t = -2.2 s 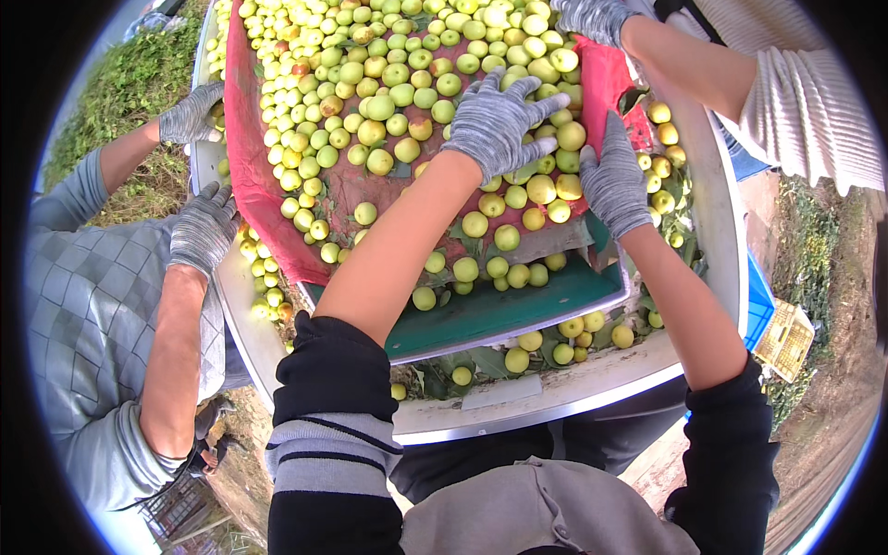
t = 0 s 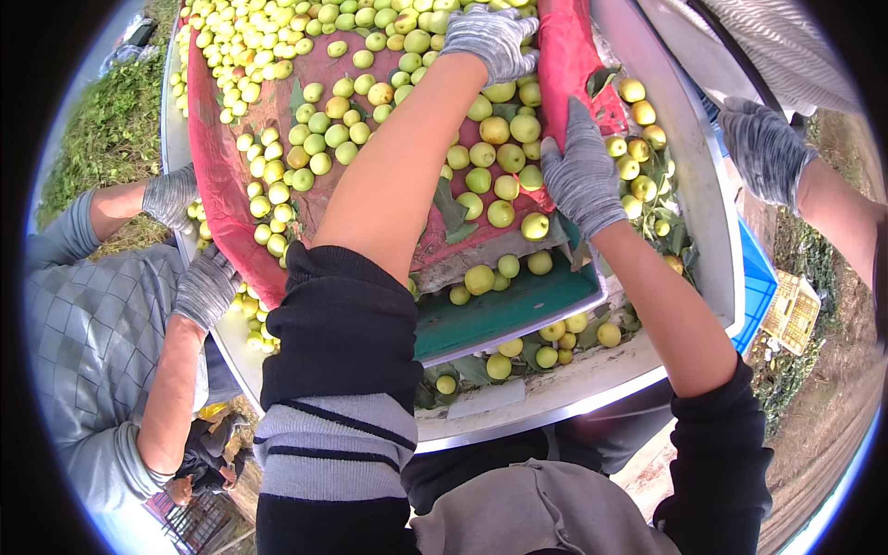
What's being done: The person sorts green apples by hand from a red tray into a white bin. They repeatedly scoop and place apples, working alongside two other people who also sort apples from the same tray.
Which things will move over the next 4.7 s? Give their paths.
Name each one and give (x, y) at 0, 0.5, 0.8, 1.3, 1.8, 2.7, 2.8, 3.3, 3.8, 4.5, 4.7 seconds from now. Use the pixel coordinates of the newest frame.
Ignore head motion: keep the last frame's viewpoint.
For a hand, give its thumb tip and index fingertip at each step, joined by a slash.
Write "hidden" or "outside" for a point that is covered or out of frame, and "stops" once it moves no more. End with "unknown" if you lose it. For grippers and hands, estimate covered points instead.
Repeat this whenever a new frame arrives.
pile of green apples: (402, 97) (374, 130) (375, 111) (396, 94) (385, 129) (380, 128) (380, 128) (391, 117) (387, 115) (391, 102) (403, 122)
left hand: (544, 52)/(530, 24) (340, 166)/(306, 134) (315, 145)/(294, 131) (425, 59)/(393, 37) (395, 169)/(366, 133) (586, 412)/(584, 358) (584, 407)/(580, 356) (465, 79)/(435, 45) (479, 161)/(474, 121) (474, 119)/(458, 83) (349, 129)/(315, 104)
right hand: (548, 140)/(574, 97) (549, 129)/(574, 92) (549, 129)/(575, 93) (550, 133)/(577, 97) (554, 126)/(576, 92) (550, 118)/(574, 92) (552, 118)/(573, 92) (547, 122)/(574, 90) stops

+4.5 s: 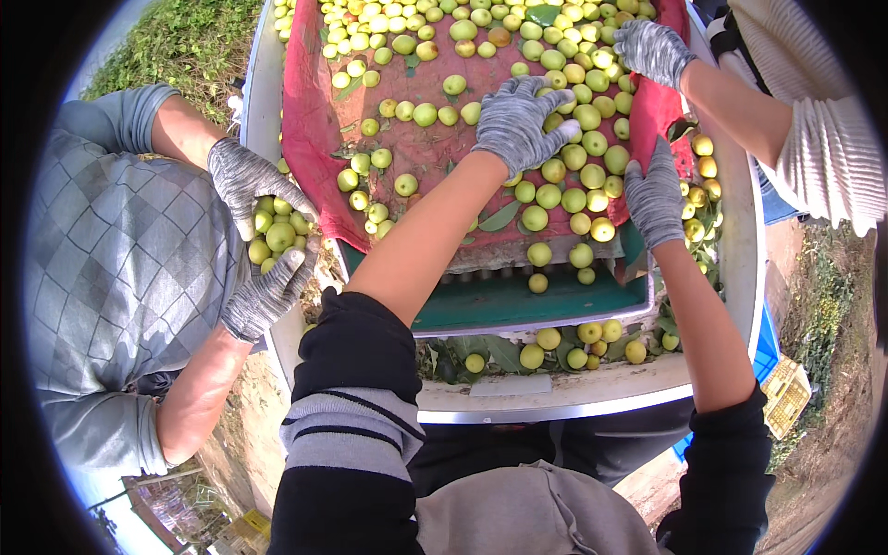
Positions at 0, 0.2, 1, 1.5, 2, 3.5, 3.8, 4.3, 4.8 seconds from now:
pile of green apples: (499, 90) (506, 112) (480, 85) (512, 106) (507, 87) (508, 8) (508, 8) (454, 25) (474, 77)
left hand: (569, 129)/(562, 93) (459, 101)/(434, 68) (436, 191)/(408, 160) (531, 243)/(524, 189) (504, 127)/(501, 103) (450, 182)/(414, 136) (349, 180)/(323, 151) (347, 189)/(357, 172) (353, 199)/(363, 187)
right hand: (632, 161)/(658, 135) (631, 157)/(658, 133) (632, 153)/(657, 130) (630, 152)/(656, 131) (629, 153)/(656, 132) (618, 158)/(645, 133) (603, 168)/(605, 114) (566, 87)/(580, 57) (533, 35)/(547, 7)

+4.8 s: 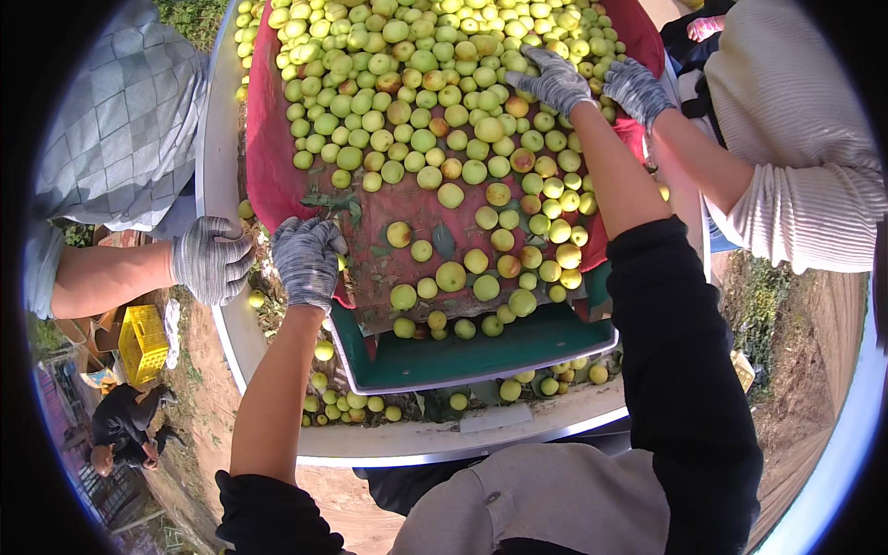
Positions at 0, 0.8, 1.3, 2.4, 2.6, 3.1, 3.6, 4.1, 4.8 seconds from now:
pile of green apples: (444, 118) (433, 206) (428, 183) (410, 177) (422, 180) (430, 174) (442, 203) (438, 210) (439, 159)
left hand: (324, 251)/(334, 238) (332, 227)/(333, 222) (334, 231)/(332, 224) (336, 227)/(339, 229) (336, 228)/(336, 224) (335, 223)/(336, 224) (329, 216)/(328, 208) (330, 220)/(330, 211) (299, 222)/(252, 202)
right hand: (508, 77)/(524, 47) (519, 217)/(541, 166) (457, 154)/(458, 130) (492, 192)/(487, 185) (460, 289)/(444, 280) (509, 228)/(503, 216) (707, 356)/(722, 341) (506, 321)/(505, 289) (542, 174)/(566, 122)

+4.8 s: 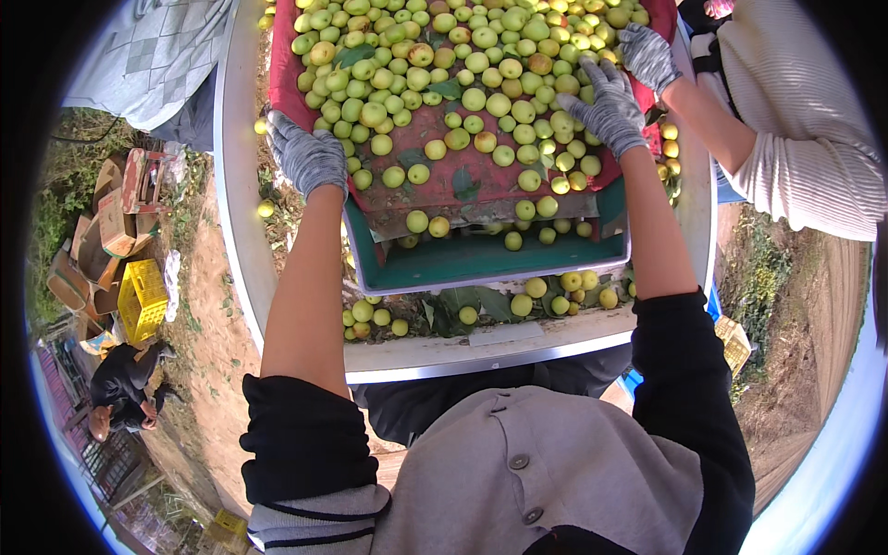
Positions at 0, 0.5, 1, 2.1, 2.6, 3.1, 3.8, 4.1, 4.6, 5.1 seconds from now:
pile of green apples: (458, 83) (447, 75) (455, 98) (448, 105) (461, 94) (461, 67) (453, 56) (460, 53) (463, 83) (463, 97)
left hand: (316, 130)/(271, 110) (324, 138)/(273, 113) (318, 136)/(275, 110) (323, 136)/(279, 110) (324, 132)/(275, 107) (319, 139)/(278, 110) (320, 145)/(279, 112) (319, 144)/(298, 108) (319, 145)/(301, 108) (323, 144)/(311, 114)
right hand: (559, 97)/(583, 53) (408, 100)/(413, 69) (405, 146)/(398, 123) (444, 130)/(439, 112) (709, 317)/(723, 304) (376, 114)/(369, 90) (318, 76)/(292, 72) (393, 110)/(362, 114) (530, 101)/(489, 68) (533, 161)/(502, 129)

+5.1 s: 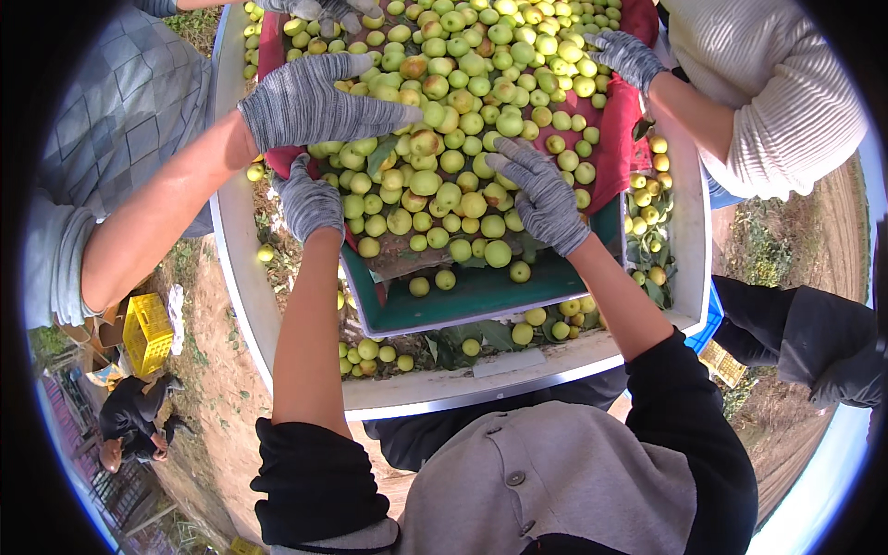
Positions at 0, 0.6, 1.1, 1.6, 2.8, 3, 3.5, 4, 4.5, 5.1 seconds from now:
pile of green apples: (451, 132) (442, 53) outside outside (445, 30) (447, 64) (436, 80) (418, 75) (421, 90) (413, 80)
left hand: (317, 186)/(302, 156) (320, 187)/(309, 163) (331, 170)/(317, 163) (321, 189)/(299, 161) (311, 191)/(285, 155) (308, 190)/(285, 153) (310, 192)/(280, 150) (312, 189)/(293, 155) (314, 191)/(302, 161) (317, 192)/(302, 158)
right hand: (524, 191)/(491, 162) (488, 170)/(449, 146) (691, 154)/(691, 119) (682, 282)/(691, 265) (472, 101)/(483, 71) (482, 145)/(484, 107) (494, 147)/(491, 117) (437, 149)/(437, 118) (348, 40)/(353, 15) (347, 50)/(334, 39)

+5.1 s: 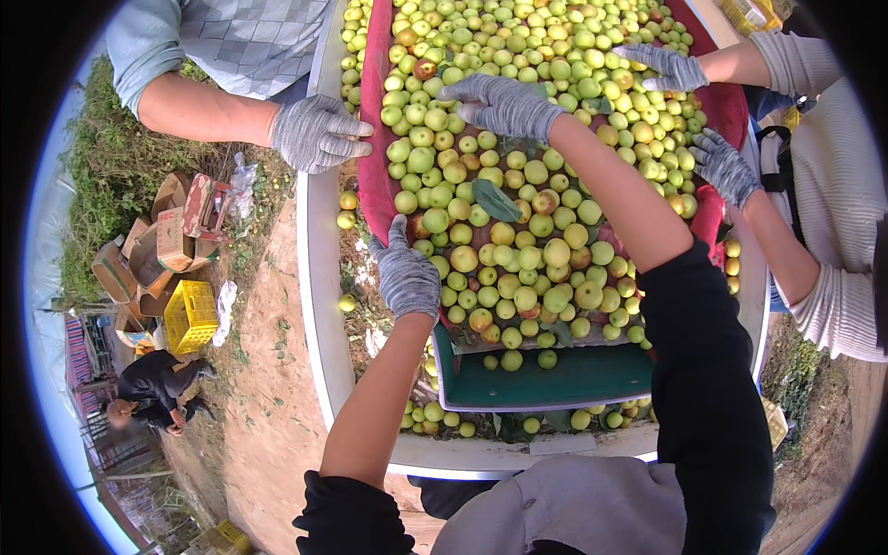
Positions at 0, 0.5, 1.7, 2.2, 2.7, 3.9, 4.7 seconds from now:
pile of green apples: (520, 160) (532, 156) (539, 160) (539, 156) (535, 166) (534, 172) (534, 193)
left hand: (410, 255)/(397, 217) (410, 259)/(378, 210) (407, 253)/(385, 209) (408, 254)/(387, 210) (408, 253)/(387, 210) (402, 226)/(373, 220) (400, 227)/(373, 225)
right hand: (456, 114)/(442, 97) (419, 216)/(414, 204) (584, 168)/(599, 127) (521, 236)/(518, 195) (603, 233)/(616, 196) (713, 351)/(722, 339) (577, 243)/(571, 231)

